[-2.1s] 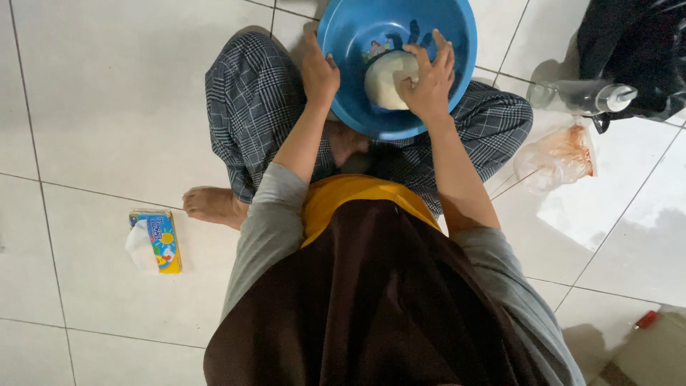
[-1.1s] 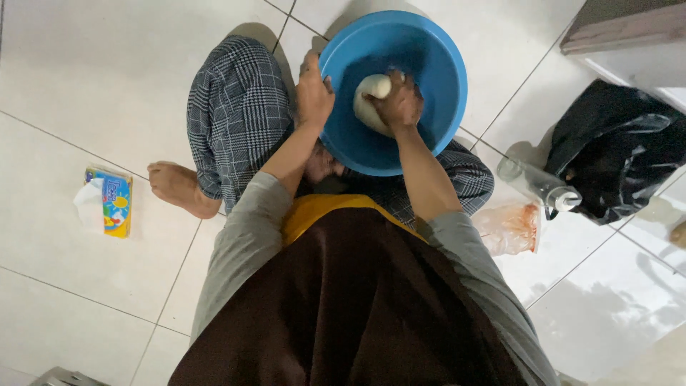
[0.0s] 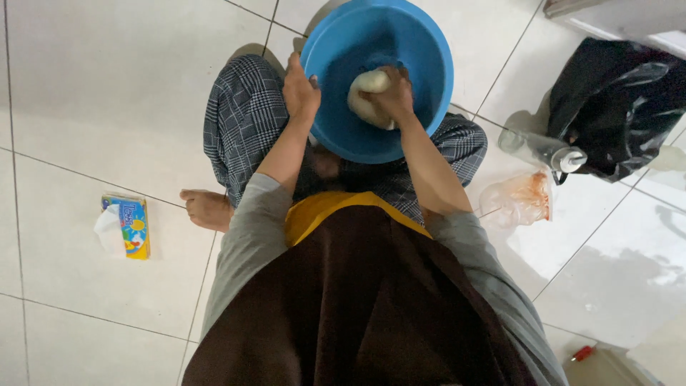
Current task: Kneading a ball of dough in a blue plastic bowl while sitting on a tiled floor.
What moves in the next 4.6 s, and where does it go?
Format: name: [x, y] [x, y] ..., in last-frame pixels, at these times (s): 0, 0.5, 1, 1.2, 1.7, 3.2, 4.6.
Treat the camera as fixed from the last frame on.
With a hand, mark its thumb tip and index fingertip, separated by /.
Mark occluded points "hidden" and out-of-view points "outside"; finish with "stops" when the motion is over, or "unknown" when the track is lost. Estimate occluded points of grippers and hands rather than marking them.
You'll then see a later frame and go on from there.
ball of white dough: [374, 100] [391, 97] [368, 68] [354, 81] [345, 95] [354, 106] [354, 88]
right hand: [362, 94]/[378, 69] [405, 93]/[412, 86] [358, 87]/[369, 64] [361, 104]/[364, 74] [330, 116]/[332, 90] [336, 99]/[354, 95] [332, 57]/[352, 61]

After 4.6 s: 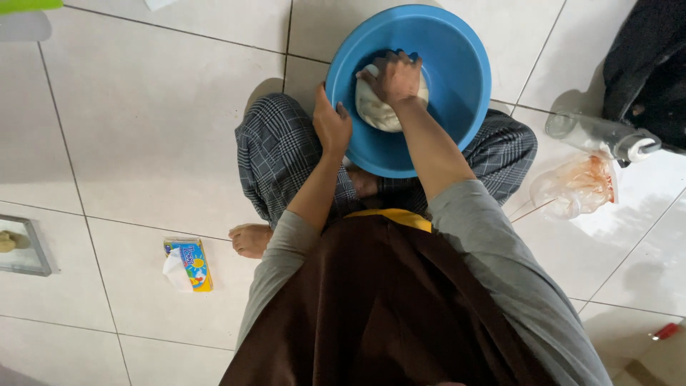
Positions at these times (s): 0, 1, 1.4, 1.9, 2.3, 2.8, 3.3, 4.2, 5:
blue plastic bowl: [407, 91] [396, 84] [397, 79] [400, 81] [398, 77] [398, 89] [397, 100] [387, 53] [405, 20]
ball of white dough: [388, 99] [404, 76] [385, 103] [386, 97] [378, 124] [376, 122] [371, 112] [379, 89] [383, 41]
left hand: [340, 106]/[325, 82] [332, 104]/[312, 82] [332, 101]/[309, 86] [337, 98]/[329, 92] [334, 92]/[312, 82] [332, 95]/[325, 94] [329, 105]/[316, 99] [319, 74]/[296, 65] [325, 19]/[319, 11]
right hand: [360, 73]/[382, 70] [399, 103]/[396, 84] [396, 125]/[398, 129] [419, 37]/[400, 59] [351, 120]/[362, 107] [345, 122]/[351, 103] [343, 99]/[352, 85] [379, 70]/[393, 63] [367, 50]/[367, 26]

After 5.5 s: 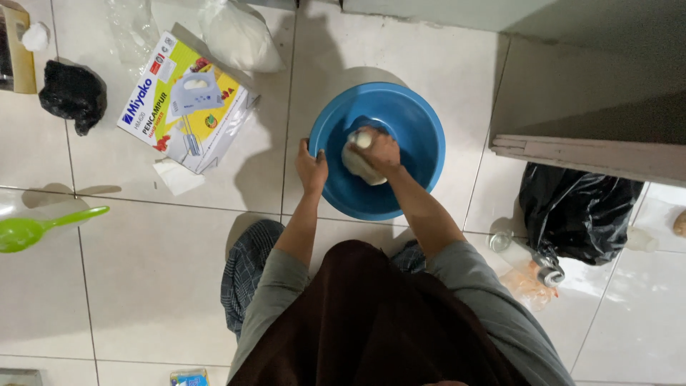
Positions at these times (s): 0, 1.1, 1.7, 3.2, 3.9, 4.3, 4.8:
blue plastic bowl: [376, 151] [377, 177] [372, 190] [378, 193] [377, 196] [378, 198] [382, 206]
ball of white dough: [366, 157] [361, 195] [359, 216] [360, 187] [356, 209] [367, 227] [369, 215]
left hand: [318, 159]/[308, 150] [317, 182]/[299, 169] [316, 198]/[300, 185] [322, 201]/[308, 188] [321, 202]/[304, 189] [322, 205]/[305, 192] [322, 211]/[307, 196]
right hand: [344, 166]/[352, 145] [348, 199]/[361, 171] [345, 218]/[358, 177] [349, 203]/[350, 186] [342, 187]/[354, 196] [353, 239]/[350, 219] [342, 224]/[350, 204]

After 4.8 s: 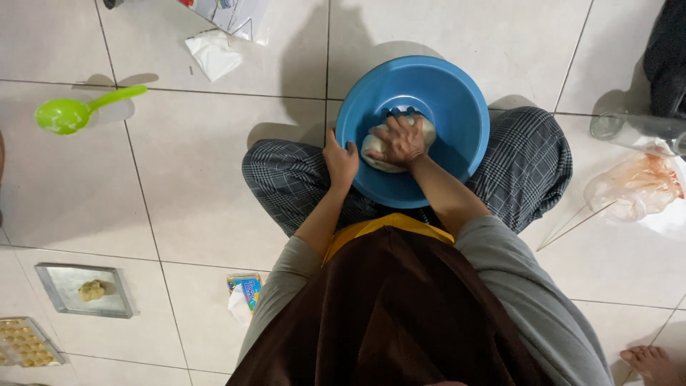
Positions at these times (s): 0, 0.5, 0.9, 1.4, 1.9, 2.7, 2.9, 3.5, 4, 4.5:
ball of white dough: [397, 143] [394, 127] [395, 156] [387, 117] [388, 124] [394, 163] [394, 156] [395, 135] [397, 148] [397, 115]
right hand: [367, 153]/[376, 131] [358, 110]/[374, 107] [370, 169]/[382, 146] [386, 150]/[380, 132] [400, 86]/[404, 84] [369, 174]/[371, 148] [364, 159]/[370, 137] [363, 118]/[376, 111] [386, 136]/[392, 125] [415, 130]/[418, 125]

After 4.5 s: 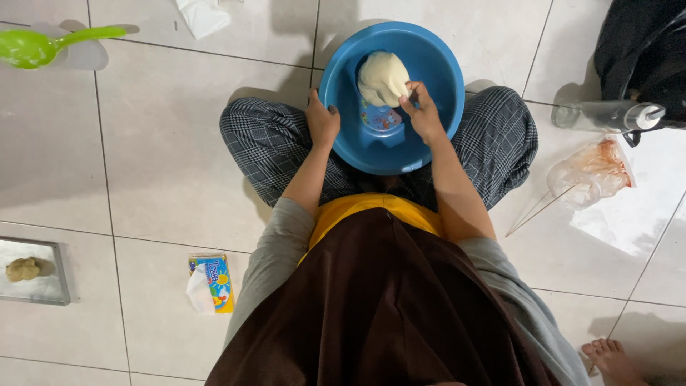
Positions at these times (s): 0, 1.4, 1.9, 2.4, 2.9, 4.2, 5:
ball of white dough: [384, 79] [368, 110] [370, 109] [368, 116] [368, 122] [366, 106] [376, 90]
right hand: [400, 95]/[404, 91] [349, 96]/[362, 100] [359, 87]/[367, 89] [367, 122]/[364, 105] [335, 89]/[362, 97] [341, 92]/[347, 82] [400, 66]/[396, 68]

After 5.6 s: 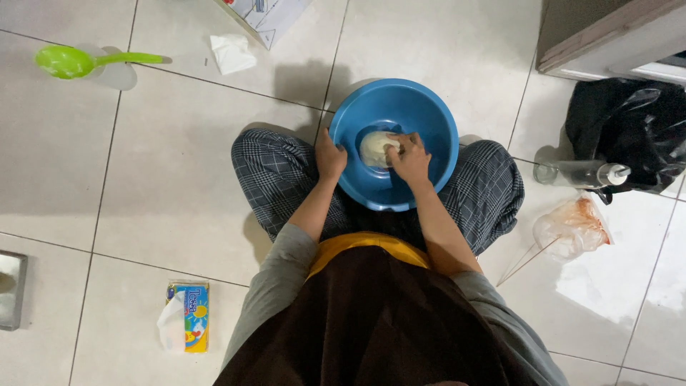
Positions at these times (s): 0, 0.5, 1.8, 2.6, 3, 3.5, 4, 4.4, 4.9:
ball of white dough: [382, 149] [375, 152] [366, 163] [381, 159] [378, 149] [379, 164] [390, 166] [388, 152] [384, 146]
left hand: [337, 144]/[324, 128] [338, 141]/[324, 124] [342, 120]/[331, 100] stops
right hand: [387, 147]/[391, 141] [360, 142]/[359, 141] [348, 160]/[348, 144] [383, 135]/[387, 133] [362, 110]/[374, 118] [356, 178]/[354, 162] [376, 173]/[386, 150] [362, 146]/[372, 128] [358, 127]/[373, 119]

